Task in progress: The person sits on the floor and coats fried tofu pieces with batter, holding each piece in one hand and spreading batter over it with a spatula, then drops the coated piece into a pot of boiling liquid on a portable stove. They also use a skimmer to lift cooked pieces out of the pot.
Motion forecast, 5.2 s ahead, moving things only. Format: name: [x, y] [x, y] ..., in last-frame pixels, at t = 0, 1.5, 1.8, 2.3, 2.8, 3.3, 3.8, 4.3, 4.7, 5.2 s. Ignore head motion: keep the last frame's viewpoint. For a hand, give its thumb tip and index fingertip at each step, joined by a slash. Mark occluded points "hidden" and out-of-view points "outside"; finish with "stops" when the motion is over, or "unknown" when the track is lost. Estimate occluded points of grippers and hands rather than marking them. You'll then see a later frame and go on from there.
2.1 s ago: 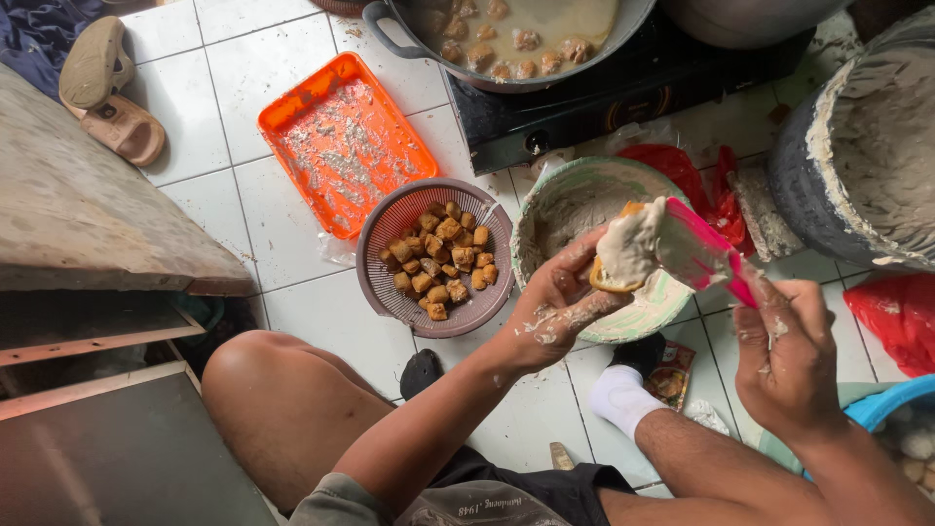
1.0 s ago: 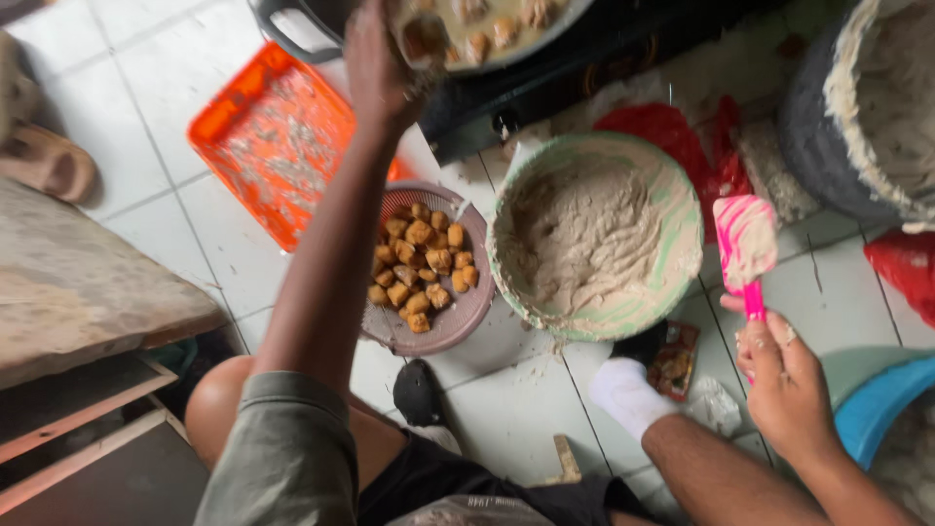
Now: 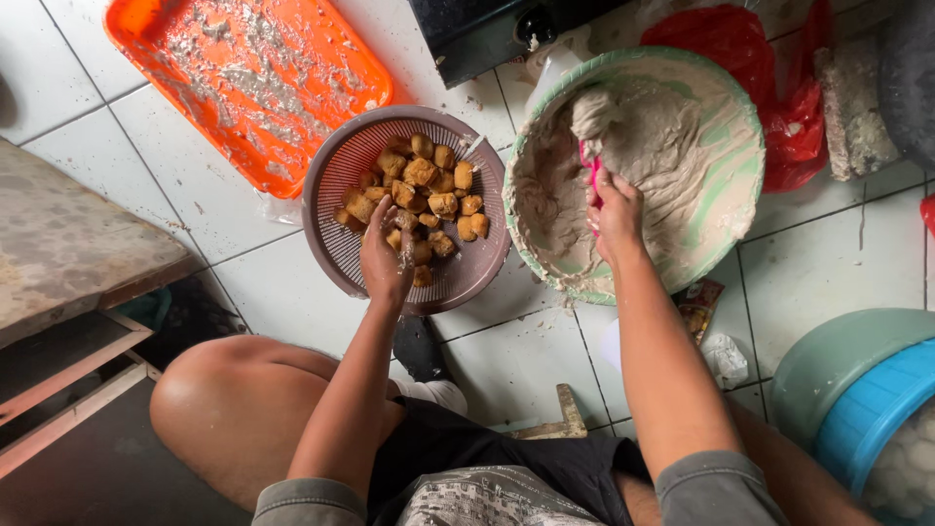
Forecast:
pink spatula: [592, 143] [823, 246] [782, 275] [863, 256] [788, 292] [750, 243] [719, 234] [641, 156] [649, 129] [801, 241]
fried tofu piece: hidden [704, 318] [675, 233] [788, 300] [774, 366] [536, 46] hidden hidden hidden hidden
left hand: [408, 222]/[385, 177] [706, 318]/[711, 303] [704, 239]/[696, 229] [777, 373]/[803, 267] [758, 447]/[760, 299] [567, 69]/[548, 3] outside [412, 216]/[399, 199] [411, 204]/[406, 188] [429, 201]/[430, 167]
right hand: [596, 153]/[580, 166] [747, 333]/[787, 298] [816, 326]/[787, 339] [865, 306]/[883, 287] [814, 366]/[792, 326] [769, 305]/[743, 304] [737, 263]/[717, 266] [636, 150]/[623, 148] [652, 131]/[643, 126] [814, 287]/[805, 288]

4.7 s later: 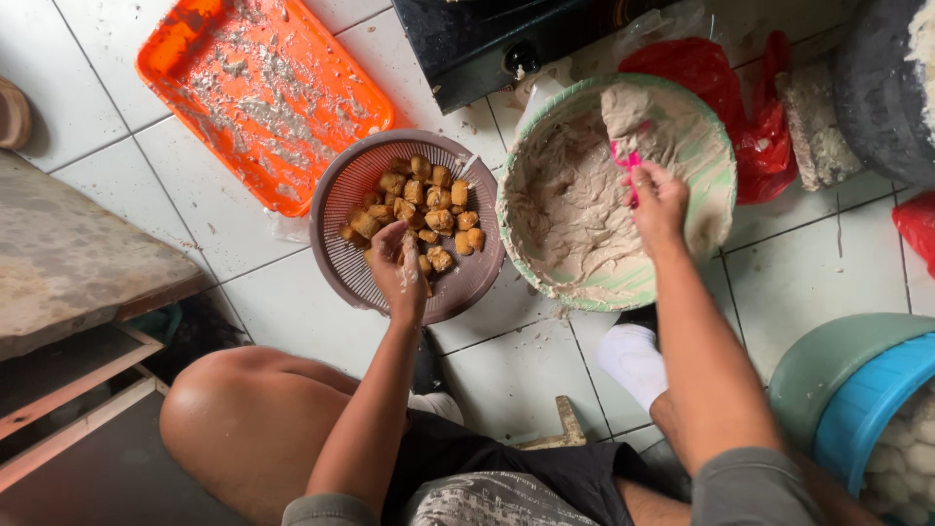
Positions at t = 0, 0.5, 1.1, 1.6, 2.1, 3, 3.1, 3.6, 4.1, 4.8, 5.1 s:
pink spatula: [628, 146] [771, 243] [752, 256] [743, 258] [730, 258] [778, 259] [753, 271] [715, 283] [722, 241] [651, 258] [697, 244]
fried tofu piece: hidden hidden [553, 228] [684, 316] [670, 308] [653, 267] [661, 284] [661, 285] [618, 217] [632, 197] outside
left hand: [411, 218]/[406, 204] [428, 218]/[428, 186] [533, 228]/[553, 222] [704, 368]/[679, 299] [656, 306]/[654, 302] [631, 316]/[643, 223] [640, 345]/[653, 238] [678, 330]/[649, 239] [602, 242]/[664, 146] [642, 227]/[644, 94] outside
right hand: [631, 148]/[623, 144] [787, 285]/[779, 286] [704, 326]/[722, 299] [699, 316]/[704, 296] [700, 317]/[706, 296] [791, 305]/[783, 290] [774, 314]/[766, 301] [746, 336]/[720, 334] [744, 295]/[727, 291] [684, 299]/[663, 308] [726, 296]/[696, 302]

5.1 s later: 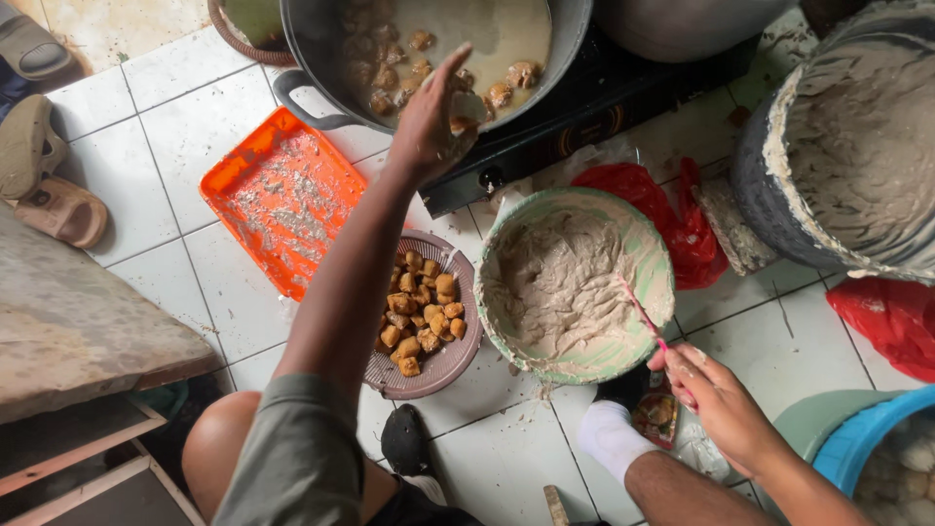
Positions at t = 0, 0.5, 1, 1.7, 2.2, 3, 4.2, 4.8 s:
pink spatula: [644, 317] [629, 288] [548, 262] [679, 303] [651, 304] [671, 308] [666, 305] [643, 302]
fried tofu piece: hidden hidden hidden hidden [611, 337] [633, 294] [531, 221] hidden
left hand: [478, 127]/[471, 34] [403, 223]/[330, 164] [379, 266]/[316, 228] [399, 313]/[389, 298] [615, 344]/[594, 330] [636, 324]/[627, 286] [553, 243]/[548, 192] [458, 106]/[428, 80]
right hand: [675, 362]/[652, 370] [650, 306]/[646, 294] [549, 262]/[539, 265] [686, 336]/[683, 336] [615, 361]/[633, 345] [694, 342]/[663, 345] [698, 344]/[686, 341] [655, 320]/[645, 322]

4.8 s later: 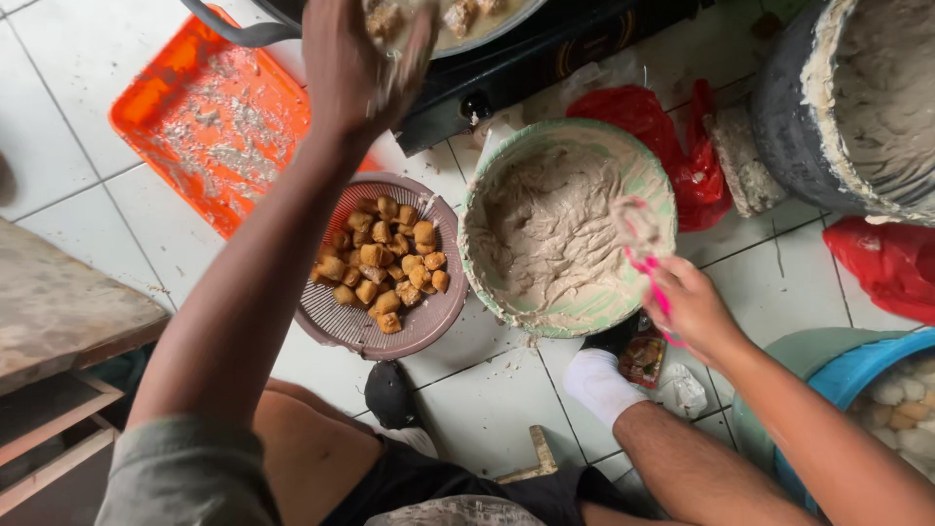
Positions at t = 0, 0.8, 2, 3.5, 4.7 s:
pink spatula: [643, 251] [564, 174] [680, 228] [724, 255] [685, 245]
fried tofu piece: hidden hidden hidden [644, 252] [580, 203]
left hand: [434, 11]/outside [366, 220]/[362, 202] [419, 283]/[415, 278] [651, 304]/[662, 235] [619, 233]/[581, 178]
right hand: [655, 271]/[643, 273] [564, 177]/[556, 180] [697, 271]/[699, 270] [757, 287]/[764, 272] [718, 283]/[710, 272]

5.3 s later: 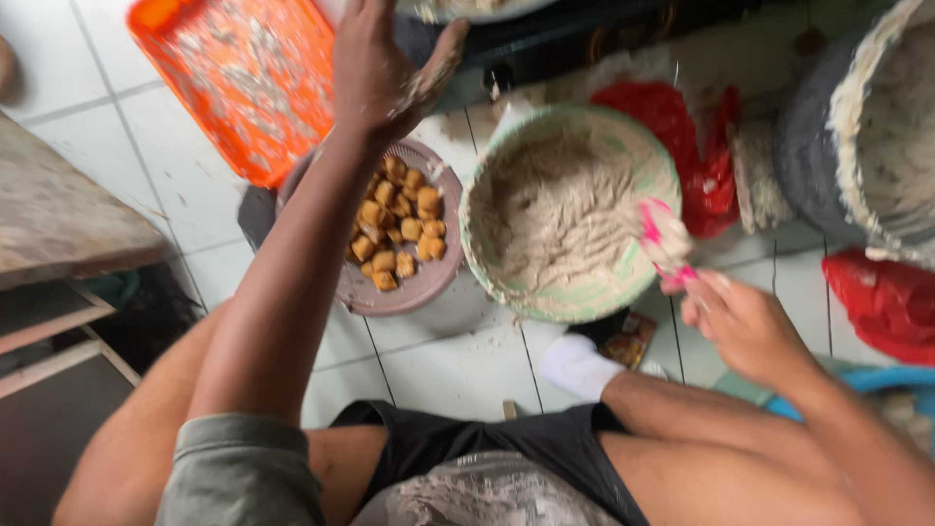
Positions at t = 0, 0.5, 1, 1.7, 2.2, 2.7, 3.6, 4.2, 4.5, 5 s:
pink spatula: [668, 248] [585, 229] [597, 184] [717, 235] [724, 246] [758, 249] [706, 234] [688, 237] [627, 210] [575, 179]
fried tofu piece: hidden hidden hidden [659, 285] [618, 229] [697, 248] [582, 182] hidden hidden hidden
right hand: [691, 291]/[675, 284] [581, 227]/[575, 226] [605, 193]/[599, 195] [667, 301]/[684, 275] [721, 279]/[700, 283] [763, 285]/[763, 274] [729, 283]/[711, 283] [709, 277]/[687, 284] [633, 227]/[637, 215] [575, 178]/[567, 176]

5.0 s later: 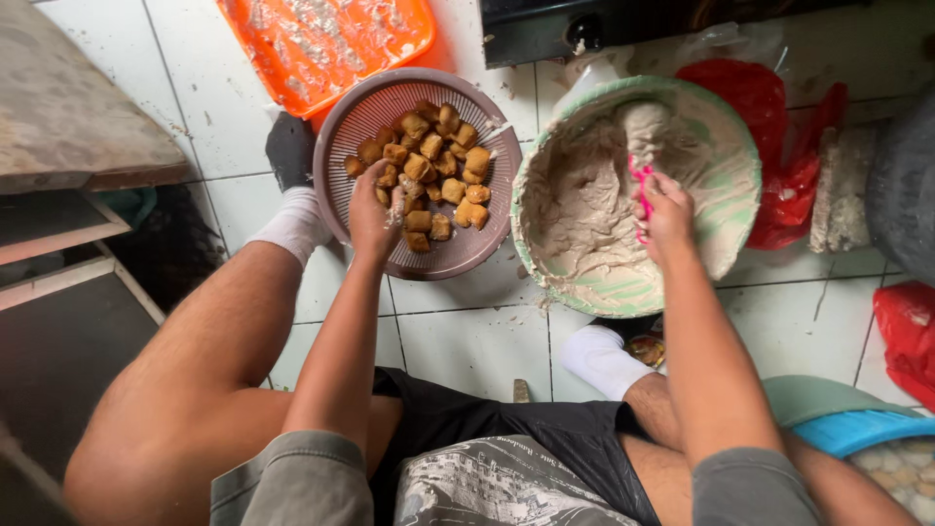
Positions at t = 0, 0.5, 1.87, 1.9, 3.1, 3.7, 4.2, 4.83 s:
pink spatula: [641, 164] [748, 231] [783, 290] [786, 291] [785, 319] [775, 241] [688, 205] [620, 165]
fried tofu piece: hidden [415, 167] [692, 258] [706, 259] [747, 306] outside hidden hidden
left hand: [407, 177]/[387, 140] [428, 167]/[423, 143] [716, 260]/[716, 238] [725, 275]/[726, 241] [728, 346]/[758, 256] outside [488, 87]/[442, 34] [406, 164]/[375, 133]
right hand: [642, 162]/[632, 158] [764, 253]/[752, 256] [803, 330]/[763, 320] [799, 330]/[762, 318] [798, 357]/[798, 340] [800, 301]/[775, 295] [694, 238]/[703, 223] [623, 165]/[612, 168]

